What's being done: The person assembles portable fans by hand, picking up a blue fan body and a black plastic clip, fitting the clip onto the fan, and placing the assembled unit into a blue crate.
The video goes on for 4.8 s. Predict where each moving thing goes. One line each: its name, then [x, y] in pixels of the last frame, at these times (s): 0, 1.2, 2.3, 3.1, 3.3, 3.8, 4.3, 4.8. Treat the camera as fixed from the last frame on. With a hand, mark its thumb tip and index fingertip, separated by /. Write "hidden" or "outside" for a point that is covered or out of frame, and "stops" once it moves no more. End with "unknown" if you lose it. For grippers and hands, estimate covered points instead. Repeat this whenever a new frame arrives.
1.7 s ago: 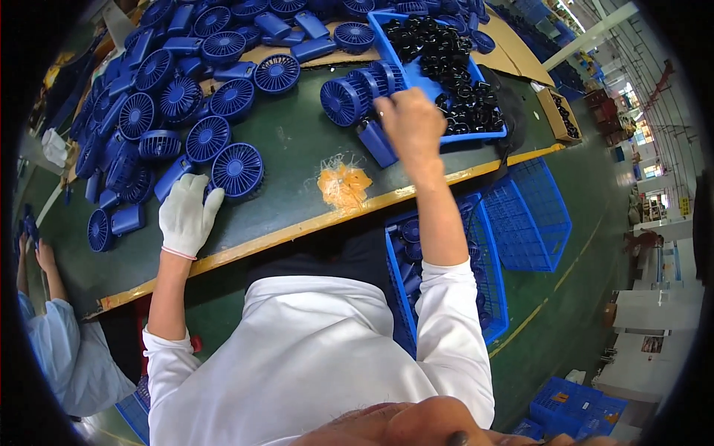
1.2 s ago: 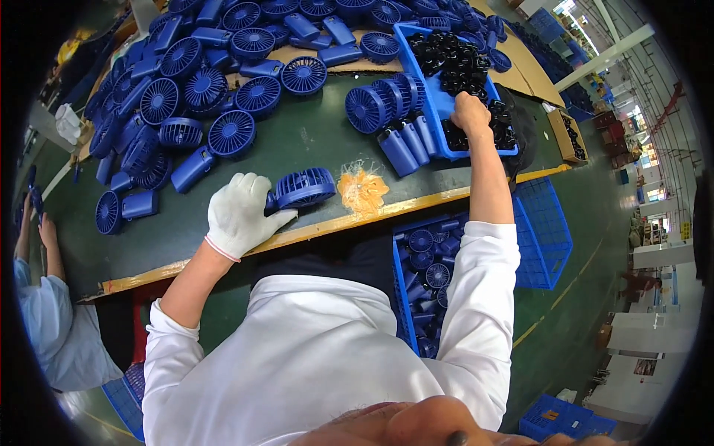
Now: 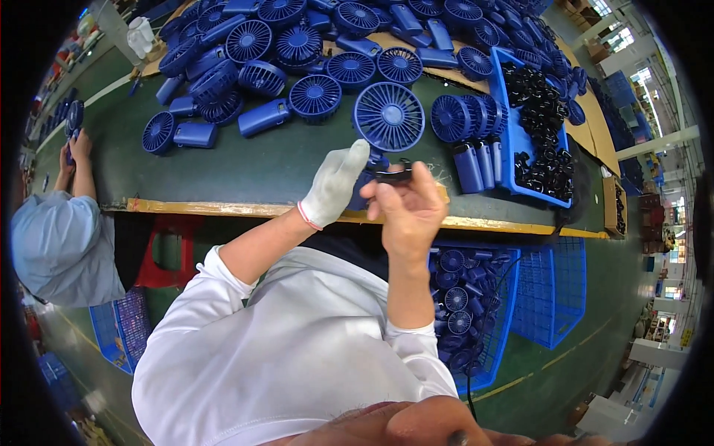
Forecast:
blue portable fan: [382, 139] [404, 154] [440, 146] [440, 146] [440, 146] [440, 146] [434, 140] [419, 229]
blue portable fan: [295, 106] [295, 106] [322, 134] [377, 147] [378, 150] [384, 160] [398, 129] [378, 226]
blue portable fan: [459, 139] [459, 139] [459, 139] [459, 139] [459, 139] [459, 139] [456, 132] [443, 227]
blue portable fan: [479, 138] [479, 138] [479, 138] [479, 138] [479, 138] [479, 138] [479, 133] [472, 229]
black plastic clip: [393, 174] [415, 177] [441, 153] [441, 153] [441, 153] [441, 153] hidden hidden
black plastic clip: hidden hidden [527, 133] [364, 178] [360, 179] [395, 181] hidden hidden
left hand: [365, 147]/[376, 170] [366, 163]/[370, 171] [318, 152]/[291, 144] [379, 187]/[369, 178] [378, 184]/[368, 176] [355, 149]/[381, 182] [402, 125]/[410, 130] [376, 226]/[379, 211]
right hand: [382, 188]/[404, 157] [386, 166]/[393, 157] [522, 140]/[541, 128] [391, 178]/[378, 189] [412, 173]/[375, 173] [367, 172]/[369, 163] [430, 150]/[444, 132] [399, 264]/[422, 242]

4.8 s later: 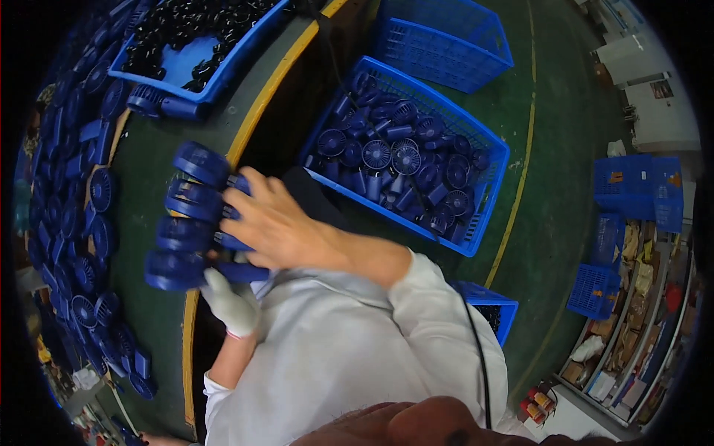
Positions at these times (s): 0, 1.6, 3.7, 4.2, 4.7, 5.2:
blue portable fan: hidden hidden [117, 250] [119, 237] [135, 237] [131, 171]
black plastic clip: hidden hidden [127, 217] [137, 231] [148, 230] [146, 158]
left hand: [205, 268]/[202, 250] [294, 248]/[281, 220] [126, 248]/[140, 235] [145, 236]/[155, 239] [131, 242]/[166, 238] [129, 256]/[125, 252]
right hand: [252, 252]/[229, 227] [451, 182]/[464, 175] [138, 220]/[126, 214] [153, 237]/[141, 240] [138, 212]/[155, 231] [140, 179]/[149, 154]

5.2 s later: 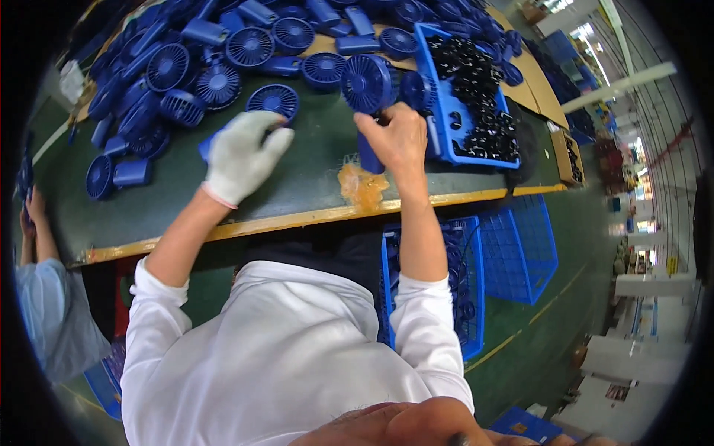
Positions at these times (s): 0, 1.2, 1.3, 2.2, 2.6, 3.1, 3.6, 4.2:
blue portable fan: [369, 107] [406, 106] stops
blue portable fan: [254, 118] [277, 121] [292, 120] [327, 145] [355, 157] [406, 150] [389, 109] [389, 113]
blue portable fan: [307, 69] [307, 69] [307, 69] [307, 69] [307, 69] [307, 69] [316, 91] [315, 178]
black plastic clip: hidden [385, 136] [358, 151] [326, 158] [341, 171] hidden hidden hidden
left hand: [284, 132]/[279, 122] [277, 128]/[280, 142] [290, 131]/[301, 138] [312, 137]/[327, 177] [323, 144]/[353, 189] [338, 147]/[330, 116] [319, 101]/[300, 89] [304, 198]/[289, 175]
right hand: [361, 118]/[380, 117] [380, 141]/[385, 130] [354, 156]/[358, 144] [338, 139]/[320, 156] [349, 171]/[351, 139] [388, 154]/[375, 144] [388, 126]/[397, 123] [481, 110]/[482, 108]

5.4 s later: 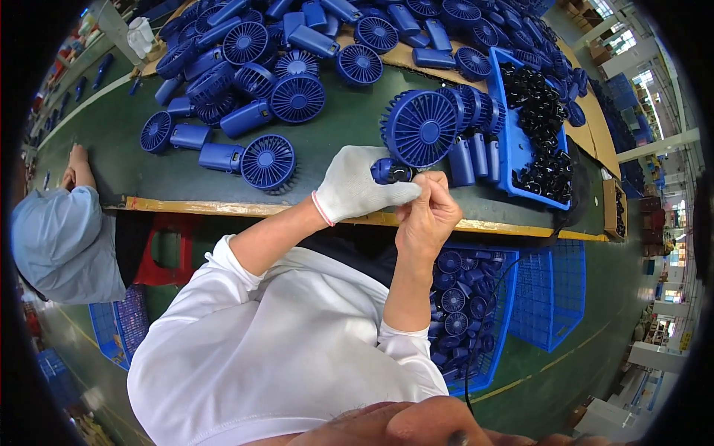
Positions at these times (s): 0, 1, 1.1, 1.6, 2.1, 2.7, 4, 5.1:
blue portable fan: [408, 143] [399, 157] [409, 164] [442, 127] [432, 131] [432, 131] [432, 131] [442, 130]
blue portable fan: [250, 161] [250, 161] [250, 161] [255, 156] [289, 171] [317, 186] [370, 154] [426, 151]
black plastic clip: [399, 174] [390, 167] [396, 163] [417, 148] [434, 135] [434, 135] [434, 135] hidden
black plastic clip: hidden hidden hidden hidden hidden [538, 136] [351, 170] [430, 162]
left hand: [410, 189]/[393, 176] [378, 140]/[392, 188] [385, 148]/[394, 176] [242, 154]/[238, 134] [283, 191]/[269, 167] [307, 203]/[291, 182] [374, 172]/[366, 193] [363, 169]/[365, 155]
right hand: [411, 178]/[406, 185] [407, 156]/[389, 164] [391, 166]/[397, 157] [419, 130]/[438, 138] [538, 136]/[545, 142] [537, 139]/[540, 140] [394, 178]/[369, 176] [411, 165]/[435, 156]

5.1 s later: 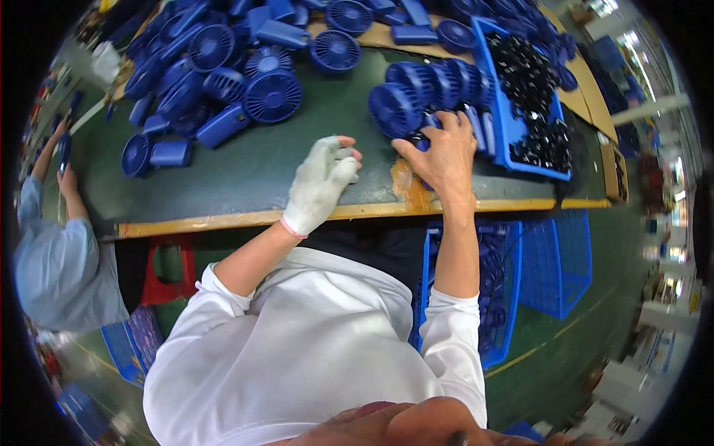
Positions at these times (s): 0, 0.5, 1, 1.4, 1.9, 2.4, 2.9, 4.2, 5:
blue portable fan: [447, 105] [455, 185] [471, 299] hidden hidden hidden hidden hidden hidden
blue portable fan: [424, 105] [422, 185] [462, 288] hidden hidden hidden hidden hidden hidden
blue portable fan: [411, 129] [384, 208] [445, 279] hidden hidden hidden hidden hidden hidden
blue portable fan: [252, 109] [252, 109] [252, 109] [252, 109] [252, 109] [332, 138] [353, 157] [353, 103] [363, 106]
black plastic clip: [416, 139] [399, 226] hidden hidden hidden hidden hidden hidden hidden
black plastic clip: hidden hidden hidden hidden hidden hidden hidden [351, 125] [375, 120]
left hand: [346, 159]/[347, 143] [316, 159]/[320, 140] [325, 161]/[326, 139] [320, 170]/[320, 144] [294, 147]/[282, 123] [316, 157]/[318, 124] [342, 177]/[329, 150] [366, 135]/[355, 140] [338, 96]/[367, 125]
right hand: [397, 146]/[421, 133] [392, 234]/[411, 226] [438, 290]/[445, 293] [470, 248]/[475, 255] [422, 268]/[425, 268] [512, 138]/[517, 143] [503, 98]/[501, 98] [363, 138]/[362, 129] [344, 113]/[357, 107]

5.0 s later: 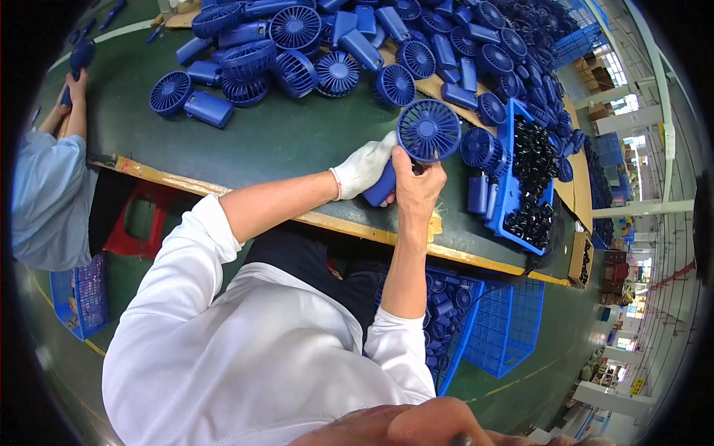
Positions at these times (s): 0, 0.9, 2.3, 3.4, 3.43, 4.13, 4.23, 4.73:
blue portable fan: [413, 151] [462, 155] stops
blue portable fan: [382, 71] [392, 166] [393, 138] [425, 145] [432, 148] [446, 151] stops
blue portable fan: [339, 58] [339, 58] [339, 58] [339, 58] [336, 65] [377, 161] [378, 165] [375, 155]
black plastic clip: [417, 166] [460, 161] [460, 161] hidden hidden hidden hidden hidden
black plastic clip: hidden hidden [394, 162] [428, 159] [435, 158] [448, 157] stops
black plastic clip: hidden hidden hidden hidden hidden [504, 182] [505, 186] [457, 184]
left hand: [394, 132]/[403, 166] [374, 192]/[368, 151] [384, 145]/[385, 160] [362, 121]/[356, 100] [353, 114]/[350, 87] [363, 185]/[383, 143] [364, 182]/[371, 147] [371, 169]/[348, 149]
right hand: [393, 149]/[402, 147] [520, 196]/[521, 192] [396, 166]/[394, 161] [406, 156]/[424, 156] [414, 156]/[431, 156] [501, 188]/[501, 180] [502, 190]/[505, 182] [450, 192]/[456, 179]

